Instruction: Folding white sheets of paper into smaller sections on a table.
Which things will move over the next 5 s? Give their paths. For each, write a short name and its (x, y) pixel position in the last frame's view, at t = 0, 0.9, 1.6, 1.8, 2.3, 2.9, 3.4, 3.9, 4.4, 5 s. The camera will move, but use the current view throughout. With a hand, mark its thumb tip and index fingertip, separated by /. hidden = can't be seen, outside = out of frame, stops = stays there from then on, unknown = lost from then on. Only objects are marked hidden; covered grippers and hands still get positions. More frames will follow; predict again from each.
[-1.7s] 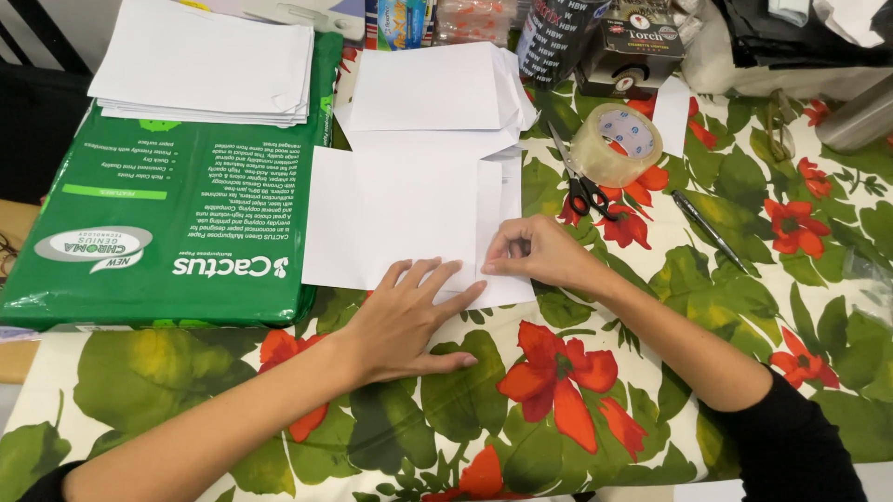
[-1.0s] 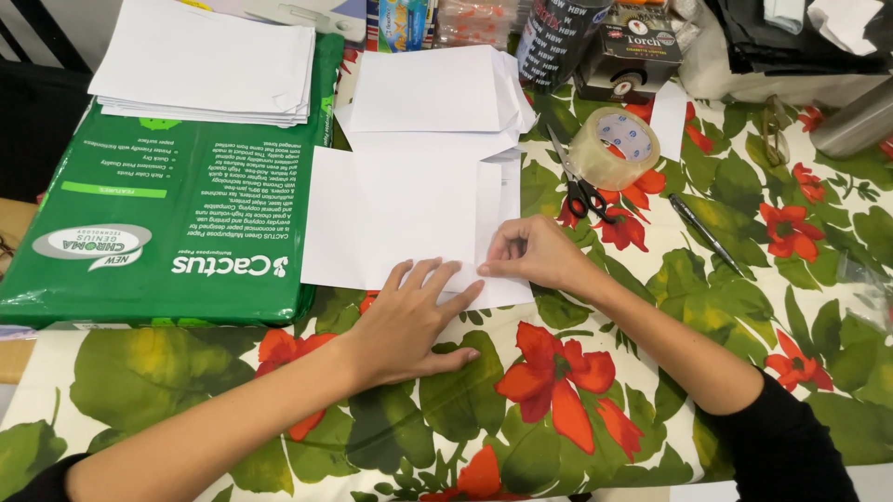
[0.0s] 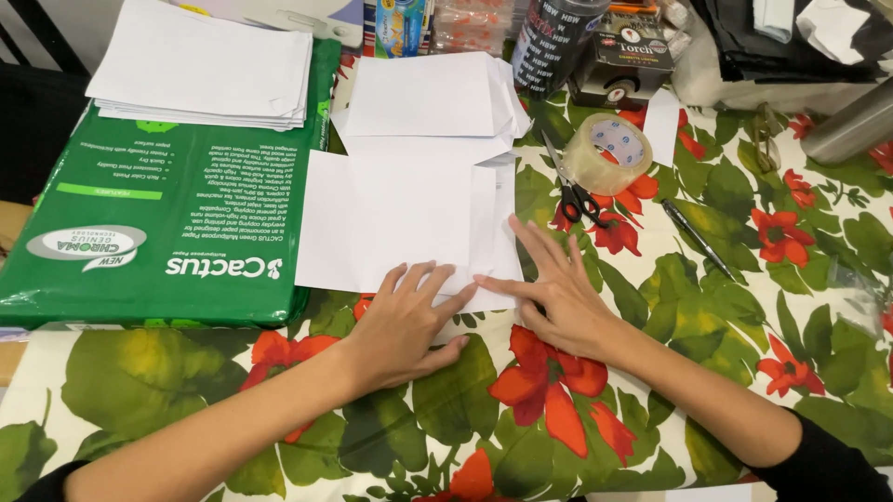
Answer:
white paper envelope: (398, 224) (397, 223) (427, 232) (425, 244) (465, 283) (488, 293) (487, 288) (485, 293) stops
left hand: (462, 338)/(468, 292) (463, 342)/(472, 289) (449, 222)/(456, 147) (483, 175)/(497, 169) (513, 183)/(519, 202) (543, 195)/(512, 244) (540, 217)/(520, 239) (537, 216)/(516, 245) (529, 220)/(516, 243) (532, 232)/(521, 246)
right hand: (530, 302)/(481, 287) (519, 269)/(503, 247) (500, 186)/(500, 168) (524, 194)/(524, 170) (570, 217)/(574, 219) (566, 243)/(563, 245) (546, 247)/(547, 217) (542, 248)/(548, 220) (544, 241)/(546, 223) (544, 244)/(544, 228)

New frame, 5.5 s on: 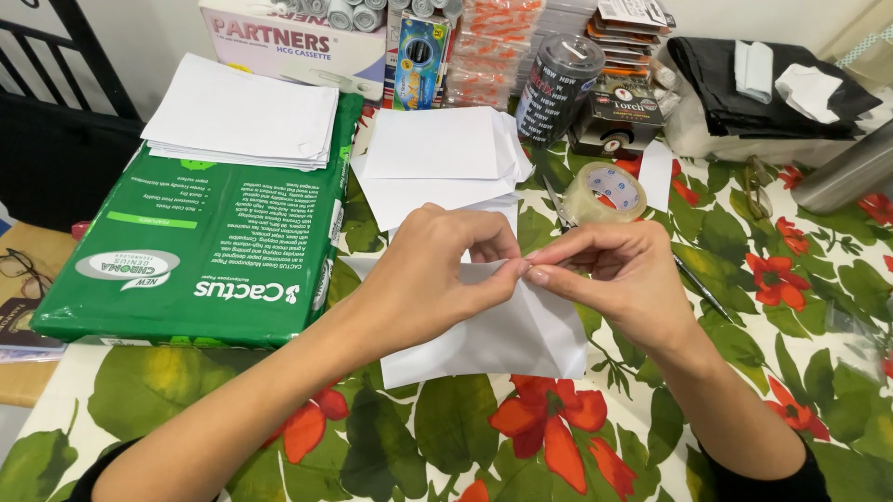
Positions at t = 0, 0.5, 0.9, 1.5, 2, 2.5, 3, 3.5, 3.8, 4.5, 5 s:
white paper envelope: (474, 323) (468, 331) (464, 336) (451, 327) (394, 294) (452, 164) (438, 149) (449, 137) stops
white paper envelope: (464, 339) (464, 339) (464, 339) (464, 339) (464, 339) (464, 339) (464, 339) (453, 278) (454, 289) (486, 235) (477, 247)
left hand: (515, 267)/(508, 277) (522, 283)/(512, 293) (522, 290)/(512, 301) (520, 276)/(504, 283) (467, 208)/(460, 213) (463, 168)/(459, 91) (436, 210)/(431, 205) (411, 258)/(397, 250) (409, 195)/(390, 208) (443, 177)/(461, 193) (443, 169)/(455, 177)
right hand: (531, 274)/(534, 263) (535, 282)/(530, 299) (535, 296)/(549, 310) (538, 267)/(538, 281) (579, 228)/(571, 239) (498, 148)/(519, 129) (516, 127)/(566, 81) (458, 224)/(456, 214) (484, 226)/(483, 229) (584, 176)/(578, 175) (578, 201)/(571, 190)

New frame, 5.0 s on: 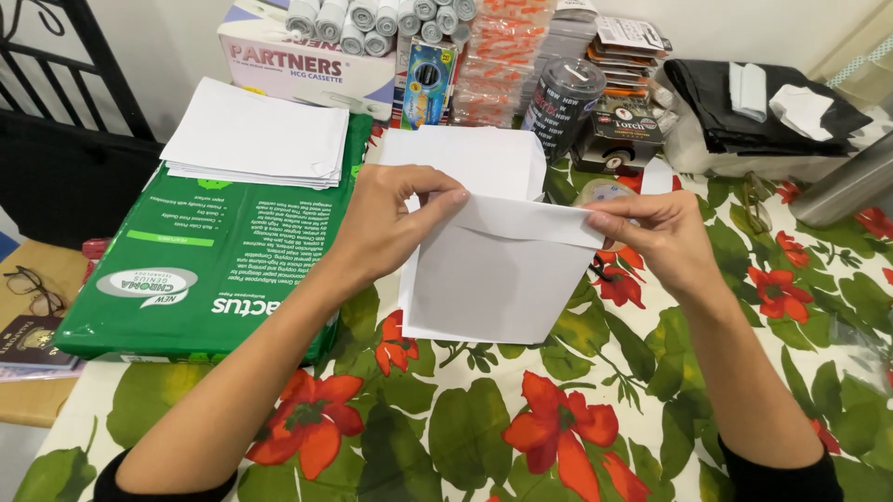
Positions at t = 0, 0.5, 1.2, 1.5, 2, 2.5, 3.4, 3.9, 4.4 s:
white paper envelope: (500, 268) (502, 263) (519, 249) (525, 230) (520, 218) (579, 255) (416, 253) stops
left hand: (460, 191)/(471, 198) (475, 203)/(479, 204) (457, 172)/(460, 194) (471, 198)/(460, 196) (473, 202)/(476, 193) (536, 277)/(554, 263) (446, 358)/(456, 308) (463, 381)/(465, 324) (463, 376)/(464, 308)
right hand: (588, 219)/(581, 210) (584, 222)/(583, 218) (603, 202)/(614, 200) (621, 191)/(628, 195) (607, 184)/(622, 157) (640, 242)/(610, 239) (493, 316)/(479, 319) (485, 319)/(484, 316) (491, 326)/(487, 321)

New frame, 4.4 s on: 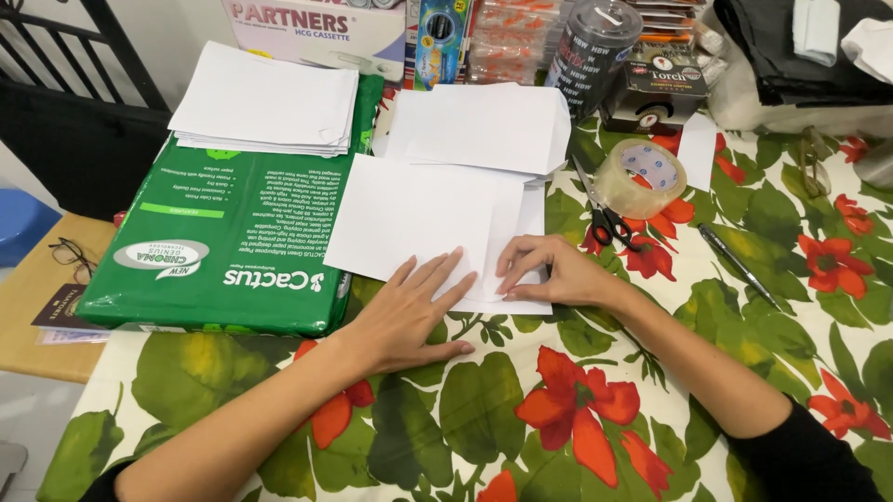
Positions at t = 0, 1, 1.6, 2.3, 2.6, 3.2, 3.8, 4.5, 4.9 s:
white paper envelope: (424, 226) (430, 229) (430, 231) (440, 228) (435, 227) (441, 224) stops
left hand: (473, 349)/(476, 279) (480, 349)/(472, 268) (480, 354)/(479, 272) (486, 277)/(487, 274) (480, 272)/(485, 273) (481, 325)/(494, 282) (482, 338)/(497, 293) stops
right hand: (504, 298)/(500, 293) (520, 286)/(506, 285) (524, 293)/(513, 288) (529, 281)/(523, 282) (530, 278)/(516, 280) (527, 286)/(515, 288) (512, 279)/(513, 272) stops

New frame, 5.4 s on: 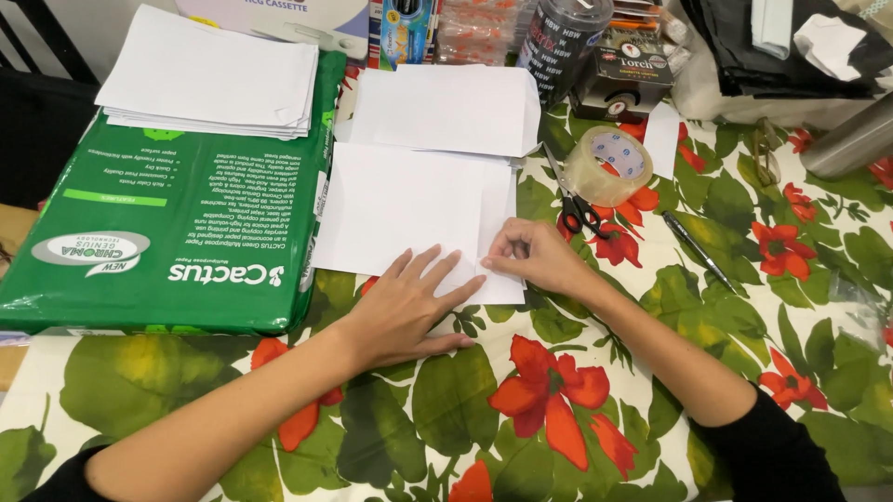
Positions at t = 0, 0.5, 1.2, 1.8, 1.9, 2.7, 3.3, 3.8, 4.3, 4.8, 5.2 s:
left hand: (472, 342)/(482, 278) (469, 339)/(467, 263) (475, 345)/(466, 271) (476, 355)/(476, 286) (474, 354)/(474, 285) (470, 359)/(470, 276) (479, 358)/(479, 284) stops
right hand: (488, 267)/(492, 262) (490, 268)/(495, 263) (490, 269)/(495, 264) (494, 271)/(492, 269) (489, 267)/(491, 265) (487, 267)/(489, 261) (487, 266)/(491, 261) (487, 264)/(491, 257) (522, 298)/(483, 283) (532, 292)/(489, 281) (516, 295)/(486, 276)

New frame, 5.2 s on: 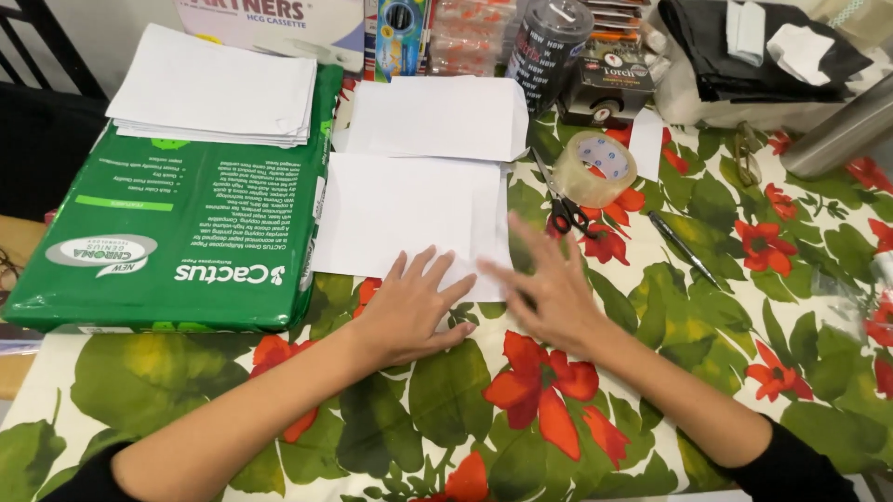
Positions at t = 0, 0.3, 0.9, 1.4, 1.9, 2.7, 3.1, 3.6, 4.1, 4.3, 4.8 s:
white paper envelope: (406, 218) (409, 222) (416, 232) (444, 251) (477, 281) (477, 303) (463, 320) (463, 321) (463, 323) (463, 324) (473, 314)
left hand: (470, 330)/(473, 283) (470, 331)/(472, 283) (484, 344)/(496, 273) (505, 203)/(514, 196) (526, 194)/(535, 217) (546, 216)/(529, 251) (557, 236)/(534, 259) (556, 258)/(515, 280) (547, 259)/(523, 282) (545, 262)/(526, 282) (558, 258)/(520, 283)
right hand: (508, 293)/(479, 276) (533, 271)/(512, 259) (493, 196)/(493, 187) (525, 195)/(528, 171) (572, 208)/(589, 200) (588, 257)/(570, 271) (622, 261)/(614, 216) (554, 286)/(552, 283) (548, 281)/(547, 285) stops

